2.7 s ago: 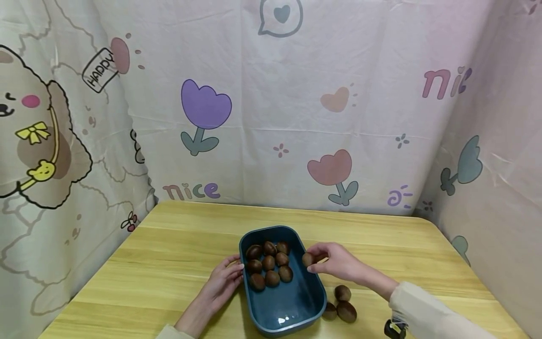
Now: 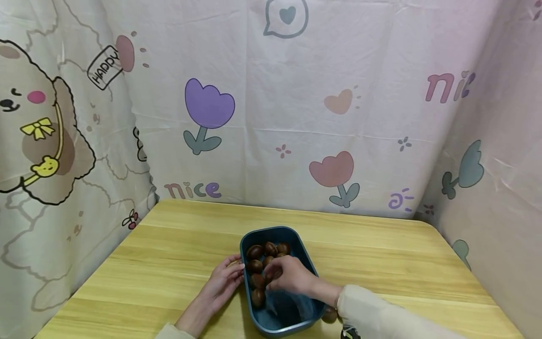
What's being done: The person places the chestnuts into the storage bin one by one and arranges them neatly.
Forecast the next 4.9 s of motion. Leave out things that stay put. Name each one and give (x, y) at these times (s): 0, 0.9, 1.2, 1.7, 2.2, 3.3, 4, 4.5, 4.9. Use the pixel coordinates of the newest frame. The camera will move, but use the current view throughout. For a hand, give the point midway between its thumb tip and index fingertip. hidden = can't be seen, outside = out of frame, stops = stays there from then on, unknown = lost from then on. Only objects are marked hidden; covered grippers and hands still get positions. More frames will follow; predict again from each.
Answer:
brown chestnut: (343, 295) (343, 295) (343, 295) (342, 295) (343, 294) (343, 283) (337, 273) (324, 270) (312, 268)
right hand: (259, 285) (313, 267) (329, 281) (337, 292) (337, 296) (338, 284) (332, 274) (320, 270) (303, 268)

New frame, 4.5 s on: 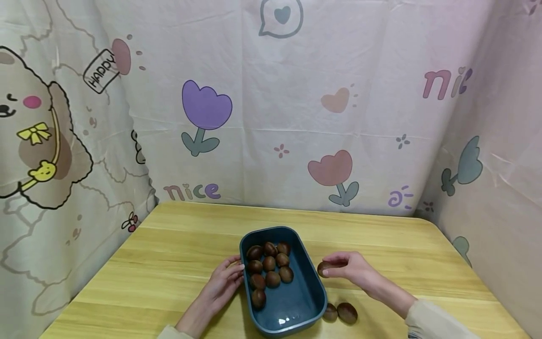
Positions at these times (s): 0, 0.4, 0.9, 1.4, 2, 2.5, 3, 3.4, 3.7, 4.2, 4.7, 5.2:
brown chestnut: (324, 269) (311, 268) (293, 271) (282, 282) (276, 290) (273, 295) stops
right hand: (319, 269) (302, 268) (285, 273) (274, 285) (267, 294) (266, 297) (274, 286) (289, 270) (307, 274) (329, 296) (339, 320) (344, 325)

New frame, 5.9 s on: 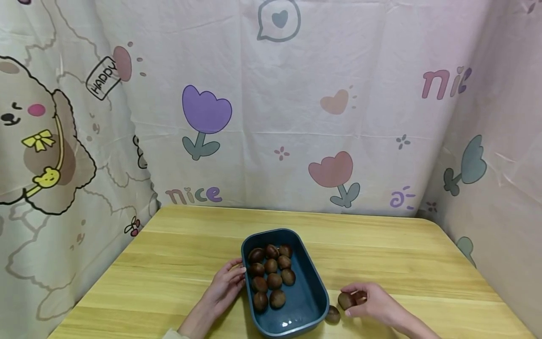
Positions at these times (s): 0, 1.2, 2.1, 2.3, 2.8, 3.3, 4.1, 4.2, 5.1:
brown chestnut: (346, 300) (332, 277) (309, 271) (306, 272) (287, 283) (287, 287) (290, 293) stops
right hand: (341, 307) (325, 282) (303, 276) (299, 277) (280, 288) (281, 292) (284, 291) (284, 287) (307, 269)

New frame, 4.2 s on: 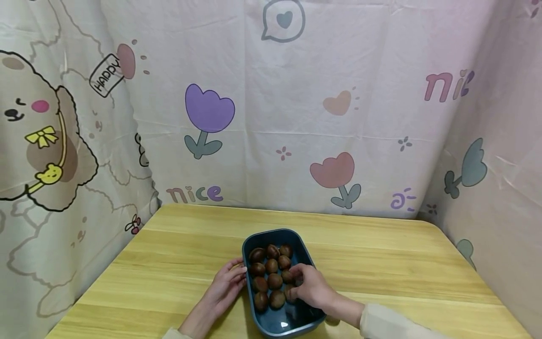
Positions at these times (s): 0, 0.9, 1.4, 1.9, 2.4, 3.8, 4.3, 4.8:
brown chestnut: (333, 320) (333, 320) (333, 320) (333, 315) (334, 316) (338, 288) (336, 274) (326, 275)
right hand: (285, 287) (309, 269) (324, 293) (326, 314) (326, 322) (329, 294) (327, 278) (316, 280)

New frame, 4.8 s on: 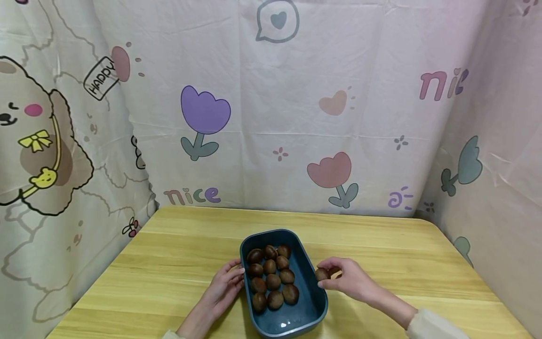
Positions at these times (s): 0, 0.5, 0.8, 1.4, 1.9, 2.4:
brown chestnut: (323, 275) (305, 282) (293, 288) (274, 306) (265, 319) (268, 324)
right hand: (313, 280) (296, 285) (285, 291) (266, 311) (256, 325) (259, 324)

